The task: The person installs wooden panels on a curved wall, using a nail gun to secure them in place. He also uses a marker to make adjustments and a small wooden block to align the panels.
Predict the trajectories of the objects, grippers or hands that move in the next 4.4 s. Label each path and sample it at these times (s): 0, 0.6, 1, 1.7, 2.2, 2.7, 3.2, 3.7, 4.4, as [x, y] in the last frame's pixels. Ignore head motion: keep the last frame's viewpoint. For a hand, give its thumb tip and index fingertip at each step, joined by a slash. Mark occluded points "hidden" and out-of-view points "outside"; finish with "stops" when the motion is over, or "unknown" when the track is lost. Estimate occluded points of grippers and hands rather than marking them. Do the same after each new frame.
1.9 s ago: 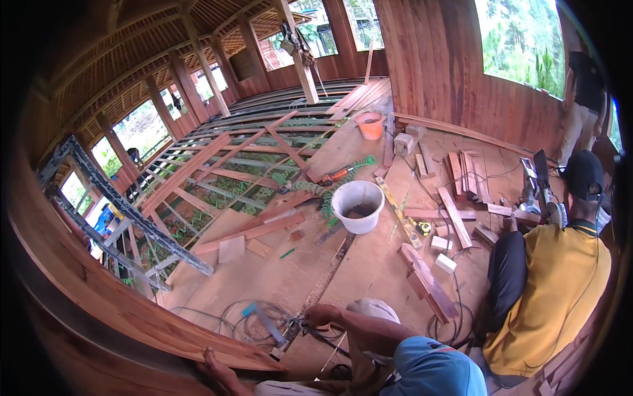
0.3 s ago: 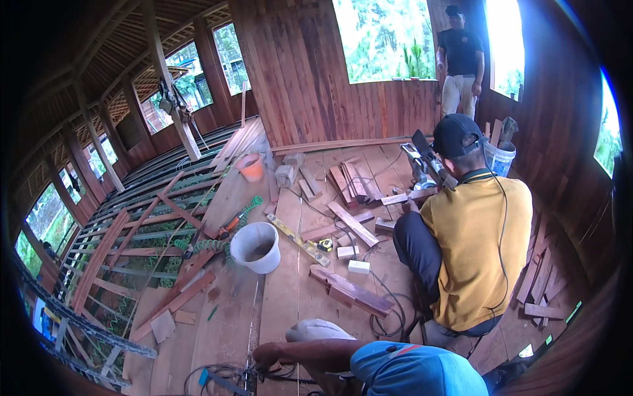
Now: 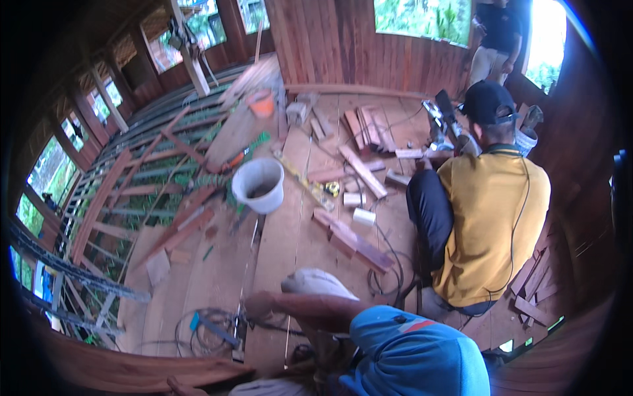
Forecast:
black marker with white tip: hidden hidden [242, 284] [363, 259] [355, 272] [359, 262] [343, 249] [310, 244] [301, 252]
long notched wooden plank: [354, 239] [354, 239] [354, 239] [343, 232] [351, 237] [348, 244] [318, 225] [252, 207] [235, 225]
left hand: [167, 374]/[157, 374] [165, 380]/[158, 379] [165, 382]/[162, 381] [165, 383]/[163, 385] [165, 383]/[164, 386] [164, 380]/[162, 384] [167, 382]/[165, 383] [170, 379]/[164, 378] [171, 378]/[166, 378]
right hand: [254, 317]/[261, 315] [247, 323]/[252, 318] [254, 285]/[244, 279] [365, 262]/[372, 249] [361, 275]/[365, 264] [360, 265]/[359, 266] [344, 254]/[343, 256] [310, 245]/[314, 248] [301, 255]/[307, 253]

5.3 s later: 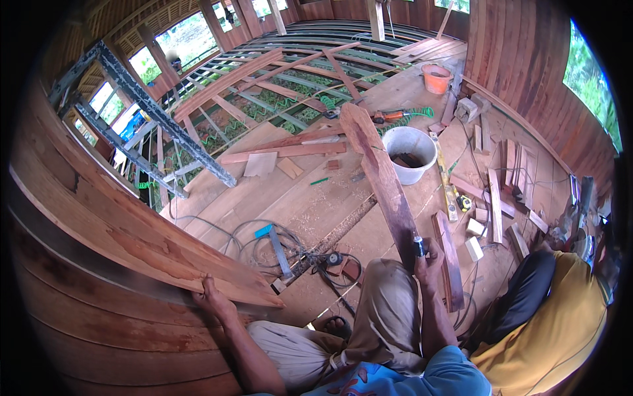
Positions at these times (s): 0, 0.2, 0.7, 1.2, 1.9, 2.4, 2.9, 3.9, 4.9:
black marker with white tip: [418, 247] [418, 246] [418, 246] [419, 245] [444, 258] [443, 248] [480, 160] [342, 170] [318, 283]
long notched wooden plank: [382, 178] [382, 178] [382, 181] [390, 178] [434, 228] [436, 240] [443, 152] [176, 87] [165, 58]
left hand: [206, 275]/[202, 271] [206, 275]/[200, 272] [205, 276]/[201, 273] [205, 275]/[199, 270] [200, 274]/[195, 270] [201, 273]/[194, 269] [194, 281]/[172, 278] [217, 114]/[218, 108] [187, 70]/[186, 66]
right hand: [418, 250]/[422, 250] [418, 250]/[421, 249] [418, 247]/[421, 250] [419, 247]/[420, 248] [442, 261]/[435, 263] [444, 250]/[435, 247] [474, 158]/[460, 151] [339, 176]/[323, 175] [315, 286]/[319, 280]

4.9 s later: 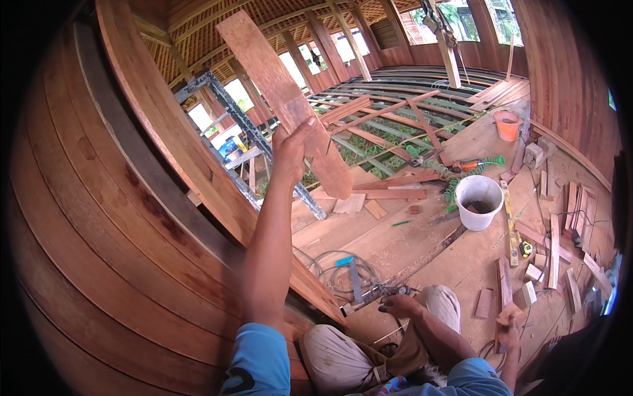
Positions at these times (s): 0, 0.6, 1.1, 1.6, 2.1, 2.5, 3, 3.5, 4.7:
black marker with white tip: [384, 308] [383, 308] [384, 299] [386, 291] [415, 269] [462, 265] [489, 324] [470, 316] [417, 267]
long notched wooden plank: [287, 104] [304, 122] [327, 144] [330, 152] [370, 199] [435, 218] [473, 290] [459, 281] [459, 281]
small square wooden block: [510, 315] [510, 315] [510, 315] [510, 315] [510, 315] [510, 315] [510, 315] [510, 315] [428, 276]
left hand: [312, 120]/[309, 116] [328, 144]/[329, 141] [347, 156]/[349, 155] [348, 163]/[351, 162] [393, 204]/[392, 201] [407, 228]/[406, 226] [376, 264]/[378, 263] [370, 264]/[372, 261] [394, 283]/[396, 281]
right hand: [381, 310]/[386, 306] [381, 310]/[386, 306] [385, 301]/[385, 299] [389, 293]/[388, 291] [415, 272]/[409, 266] [460, 269]/[452, 271] [486, 322]/[482, 325] [474, 320]/[474, 312] [423, 266]/[427, 266]

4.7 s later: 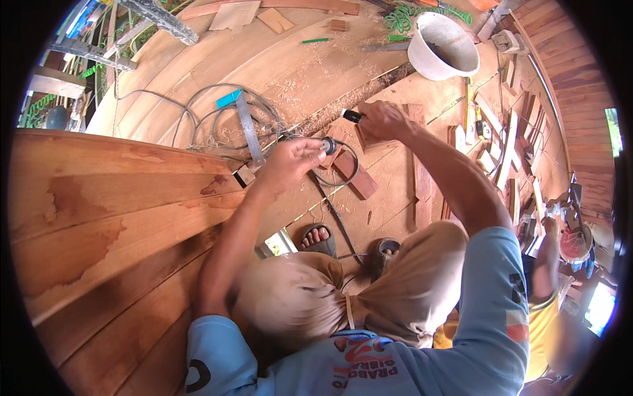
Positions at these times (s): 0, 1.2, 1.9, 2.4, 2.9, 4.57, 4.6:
black marker with white tip: [351, 116] [355, 137] [376, 136] stops
small square wooden block: [374, 137] [351, 153] [251, 227] [221, 227] [222, 231] [228, 224] [228, 224]
small square wooden block: hidden [357, 159] [375, 153] [359, 156] [359, 154] stops
left hand: [324, 155]/[324, 145] [352, 161]/[347, 154] [261, 225]/[255, 217] [224, 226]/[231, 216] [229, 222]/[235, 216] [233, 211]/[237, 206] [232, 211]/[236, 206]
right hand: [363, 117]/[367, 116] [358, 153]/[351, 147] [374, 141]/[375, 137] [369, 145]/[376, 139] stops

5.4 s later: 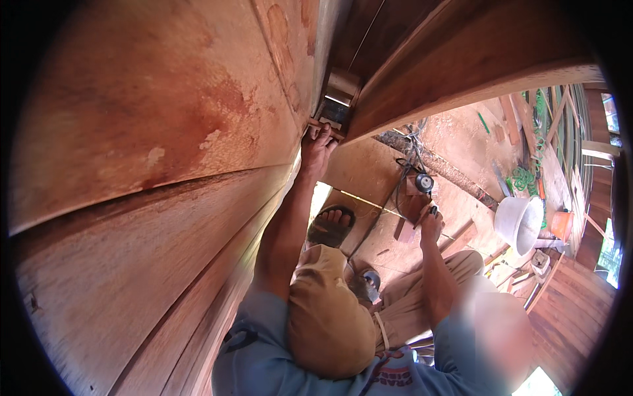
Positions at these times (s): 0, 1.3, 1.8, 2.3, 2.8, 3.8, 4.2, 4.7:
black marker with white tip: [433, 210] [433, 219] [428, 220] [420, 220] [417, 219] [414, 223] [414, 215] [421, 220]
small square wooden block: [325, 130] [316, 203] [372, 205] [368, 200] [369, 203] hidden hidden [378, 211]
small square wooden block: [417, 208] [421, 215] [416, 213] [409, 212] [405, 211] [401, 220] [400, 209] [385, 189]
left hand: [325, 124]/[324, 119] [327, 193]/[329, 184] [386, 197]/[387, 196] [386, 192]/[386, 190] [391, 197]/[390, 193] [386, 204]/[385, 192] [399, 207]/[395, 197] [383, 185]/[384, 180]
right hand: [431, 213]/[435, 211] [432, 222]/[427, 222] [425, 221]/[423, 217] [419, 221]/[410, 220] [417, 219]/[405, 219] [411, 223]/[402, 225] [414, 218]/[404, 219] [424, 220]/[426, 220]

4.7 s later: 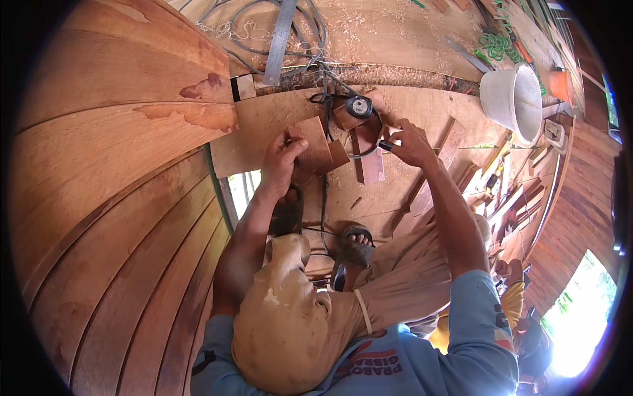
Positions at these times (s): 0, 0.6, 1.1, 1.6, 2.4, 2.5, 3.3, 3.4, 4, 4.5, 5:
black marker with white tip: [386, 146] [369, 138] [368, 138] [368, 138] [380, 133] [379, 133] [321, 159] [299, 171] [272, 144] [293, 128] [296, 177]
small square wooden block: [310, 145] [315, 151] [315, 151] [315, 151] [245, 156] [245, 157] hidden hidden hidden hidden hidden
small light wooden block: [393, 135] [348, 147] [348, 148] [347, 147] [360, 142] [358, 142] [300, 146] [277, 147] [281, 174] [216, 158] [206, 135]
left hand: [303, 142]/[305, 133] [312, 149]/[313, 140] [313, 149]/[312, 139] [312, 149]/[311, 138] [239, 160]/[238, 142] [239, 159]/[238, 144] [317, 166]/[304, 139] [300, 165]/[286, 140] [299, 186]/[290, 162] [225, 154]/[227, 149] [215, 129]/[216, 124]
right hand: [388, 145]/[392, 143] [371, 144]/[358, 149] [368, 142]/[356, 147] [368, 144]/[354, 145] [378, 139]/[368, 142] [379, 137]/[367, 140] [324, 167]/[313, 153] [309, 176]/[291, 156] [283, 146]/[290, 140] [297, 136]/[304, 139] [303, 179]/[303, 176]

